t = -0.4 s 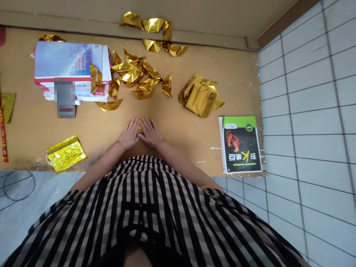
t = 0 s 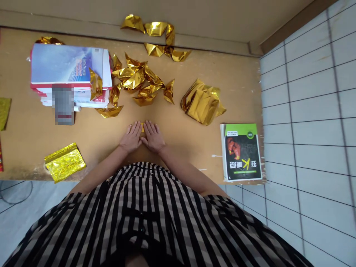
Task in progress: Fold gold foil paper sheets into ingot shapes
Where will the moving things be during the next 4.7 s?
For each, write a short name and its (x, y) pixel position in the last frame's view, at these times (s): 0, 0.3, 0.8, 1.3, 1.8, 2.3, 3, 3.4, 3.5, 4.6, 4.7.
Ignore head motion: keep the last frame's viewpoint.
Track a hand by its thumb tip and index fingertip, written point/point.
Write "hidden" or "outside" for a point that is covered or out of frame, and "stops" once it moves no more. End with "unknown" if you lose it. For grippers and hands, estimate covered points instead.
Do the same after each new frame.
left hand: (140, 138)/(142, 125) (140, 140)/(141, 127) (140, 141)/(142, 129) (136, 140)/(138, 128) (133, 138)/(130, 125) (135, 138)/(132, 126) (133, 136)/(132, 124) (141, 135)/(141, 124) (139, 136)/(139, 124) (139, 136)/(140, 125) (136, 136)/(136, 126)

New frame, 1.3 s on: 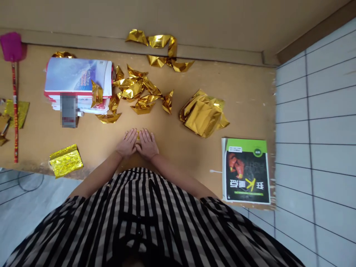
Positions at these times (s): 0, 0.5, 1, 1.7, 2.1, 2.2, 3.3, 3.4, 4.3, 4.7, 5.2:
gold foil paper ingot: (138, 136) (135, 133) (135, 134) (136, 131) (142, 134) (141, 134) (141, 134) (140, 133) (137, 148) (137, 150) (135, 152)
left hand: (134, 146)/(137, 134) (131, 143)/(130, 130) (133, 143)/(131, 131) (132, 141)/(132, 129) (139, 141)/(141, 130) (138, 141)/(139, 130) (137, 142)/(139, 131) (134, 142)/(136, 131) (129, 150)/(132, 148) (128, 151)/(131, 151) (126, 148)/(128, 151)
right hand: (136, 145)/(137, 132) (137, 144)/(137, 132) (137, 145)/(135, 132) (137, 142)/(138, 130) (141, 144)/(142, 132) (142, 144)/(143, 132) (141, 144)/(143, 132) (141, 143)/(142, 132) (143, 152)/(141, 151) stops

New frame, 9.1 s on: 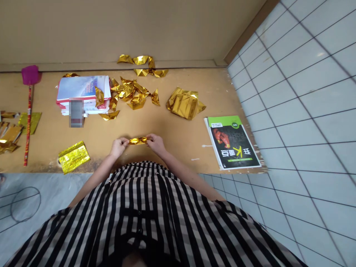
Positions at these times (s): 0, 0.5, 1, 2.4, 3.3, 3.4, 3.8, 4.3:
gold foil paper ingot: (138, 141) (138, 142) (138, 142) (130, 146) (134, 141) (137, 141) (142, 140) (155, 135)
left hand: (129, 141)/(128, 144) (131, 140)/(127, 144) (132, 141)/(130, 143) (122, 145)/(122, 147) (128, 141)/(126, 144) (130, 140)/(128, 144) (137, 138)/(134, 143) (145, 137)/(141, 142)
right hand: (146, 141)/(142, 139) (146, 141)/(142, 140) (146, 141)/(141, 139) (137, 143)/(133, 143) (141, 138)/(135, 137) (142, 138)/(137, 137) (148, 138)/(143, 137) (162, 134)/(159, 134)

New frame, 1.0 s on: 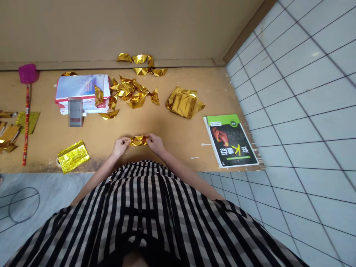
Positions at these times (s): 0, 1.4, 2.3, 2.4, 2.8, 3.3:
gold foil paper ingot: (138, 141) (130, 146) (134, 140) (137, 140) (142, 139) (155, 134)
left hand: (132, 140)/(130, 142) (122, 144)/(122, 146) (128, 140)/(126, 143) (130, 139)/(127, 143) (137, 137)/(134, 142) (145, 136)/(141, 141)
right hand: (146, 140)/(141, 138) (137, 142)/(133, 142) (140, 137)/(135, 136) (142, 137)/(137, 136) (148, 137)/(143, 136) (161, 133)/(159, 133)

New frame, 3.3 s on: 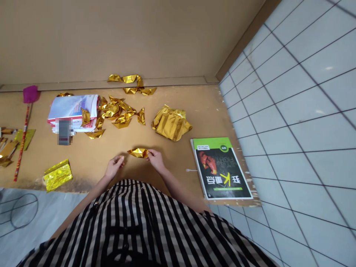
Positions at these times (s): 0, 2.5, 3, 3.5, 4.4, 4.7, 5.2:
gold foil sheet with pale backing: hidden (174, 121) (175, 122) (122, 154) (126, 153) stops
left hand: (124, 157)/(124, 160) (123, 160)/(120, 164) (119, 160)/(117, 165) (107, 156)/(112, 156) (119, 153)/(117, 145) (126, 158)/(129, 149) (124, 160)/(124, 147)
right hand: (145, 152)/(142, 152) (165, 130)/(165, 134) (169, 127)/(167, 131) (124, 154)/(125, 157) (132, 145)/(133, 149) (131, 148)/(135, 141) (127, 156)/(129, 145)

